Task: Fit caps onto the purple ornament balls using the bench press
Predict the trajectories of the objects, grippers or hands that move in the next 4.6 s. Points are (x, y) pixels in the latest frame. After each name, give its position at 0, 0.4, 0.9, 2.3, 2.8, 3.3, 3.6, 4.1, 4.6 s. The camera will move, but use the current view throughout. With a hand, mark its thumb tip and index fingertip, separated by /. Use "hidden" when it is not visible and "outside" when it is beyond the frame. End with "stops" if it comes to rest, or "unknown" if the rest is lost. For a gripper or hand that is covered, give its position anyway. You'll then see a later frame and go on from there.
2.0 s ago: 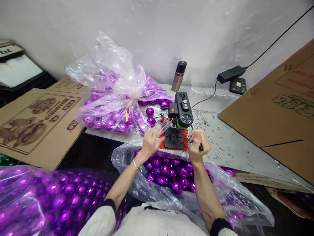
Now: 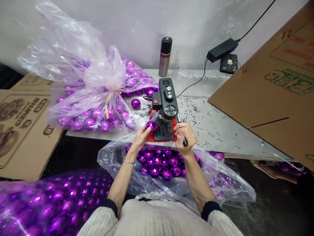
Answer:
purple ornament ball: (152, 127) (160, 125) (162, 125) (163, 126) (164, 127) (164, 127) (163, 126) hidden hidden
left hand: (151, 127)/(153, 123) (163, 130)/(158, 121) (165, 130)/(162, 120) (167, 131)/(162, 121) (167, 132)/(162, 121) (166, 132)/(162, 121) (166, 132)/(161, 121) (148, 127)/(145, 116) (143, 106)/(138, 97)
right hand: (178, 130)/(173, 136) (177, 130)/(172, 136) (178, 129)/(173, 136) (178, 131)/(173, 136) (177, 134)/(172, 137) (177, 137)/(171, 138) (180, 128)/(174, 135) stops

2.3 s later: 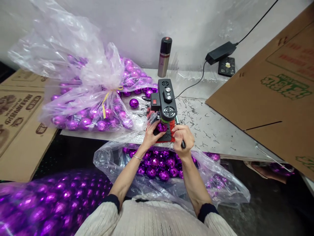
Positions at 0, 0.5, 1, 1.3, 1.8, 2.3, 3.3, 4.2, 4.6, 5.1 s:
purple ornament ball: (134, 103) (134, 103) (134, 103) (134, 103) (134, 103) (137, 102) (159, 127) (160, 126) stops
left hand: (165, 132)/(161, 121) (165, 133)/(161, 122) (165, 133)/(161, 122) (164, 132)/(159, 122) (147, 128)/(144, 117) (142, 106)/(137, 97) (163, 132)/(159, 123) (165, 131)/(161, 122) stops

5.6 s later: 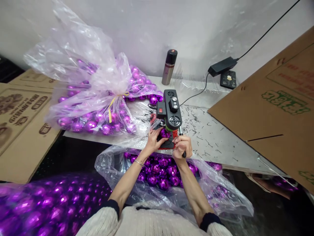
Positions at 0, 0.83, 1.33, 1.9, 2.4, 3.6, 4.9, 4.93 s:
purple ornament ball: (154, 100) (154, 100) (152, 101) (154, 135) hidden (166, 134) (156, 160) (155, 164)
black-handled press lever: (184, 153) (189, 152) (188, 152) (190, 151) (189, 152) (186, 153) (189, 152) (189, 152)
left hand: (168, 138)/(165, 129) (153, 116)/(152, 110) (154, 103)/(152, 97) (152, 132)/(152, 126) unknown
right hand: (181, 145)/(174, 147) (185, 139)/(177, 146) (184, 139)/(177, 146) (185, 137)/(177, 144) (184, 138)/(177, 144) (181, 142)/(175, 145) (185, 138)/(178, 145) (185, 139)/(177, 146)

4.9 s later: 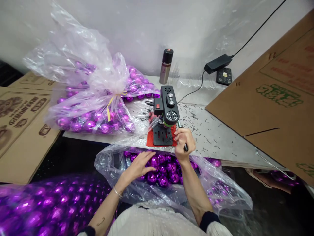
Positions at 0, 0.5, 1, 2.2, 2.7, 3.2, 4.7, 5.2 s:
purple ornament ball: hidden hidden (144, 102) (159, 130) (163, 130) (163, 132) hidden hidden
left hand: (156, 171)/(156, 153) (144, 102)/(143, 98) (147, 106)/(147, 102) (163, 132)/(157, 124) (167, 135)/(162, 124) (167, 136)/(161, 126) (148, 130)/(149, 125) (146, 103)/(141, 97)
right hand: (182, 134)/(175, 141) (181, 136)/(174, 142) (180, 137)/(173, 142) (180, 133)/(174, 140) (180, 134)/(174, 140) (178, 139)/(172, 142) (180, 136)/(173, 142) (180, 136)/(173, 142)

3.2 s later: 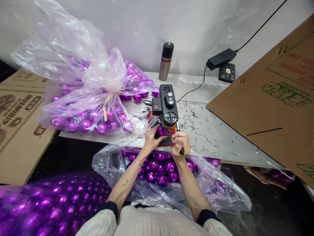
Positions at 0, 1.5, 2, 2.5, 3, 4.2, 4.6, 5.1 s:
purple ornament ball: (138, 97) (138, 97) (140, 98) (153, 130) (161, 130) (162, 131) (162, 131) (160, 136)
black-handled press lever: (182, 150) (184, 149) (184, 150) (186, 148) (185, 148) (181, 151) (181, 150) (189, 147)
left hand: (166, 136)/(160, 125) (147, 130)/(148, 124) (145, 101)/(140, 95) (152, 126)/(153, 127) (164, 133)/(160, 125) (165, 135)/(162, 126) (166, 134)/(162, 126) (164, 144)/(160, 131)
right hand: (177, 141)/(171, 143) (180, 137)/(172, 143) (179, 138)/(173, 143) (182, 134)/(174, 141) (180, 135)/(173, 142) (177, 141)/(171, 143) (178, 142)/(171, 144) (183, 134)/(175, 141)

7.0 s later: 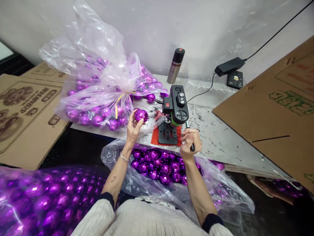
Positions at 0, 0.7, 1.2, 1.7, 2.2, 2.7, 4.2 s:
purple ornament ball: (141, 116) (163, 128) (167, 130) (169, 130) (169, 131) (169, 131) hidden
left hand: (142, 118)/(139, 111) (167, 131)/(160, 123) (171, 135)/(166, 124) (172, 137)/(169, 124) (172, 137)/(168, 124) (172, 137)/(168, 125) (143, 111)/(138, 112)

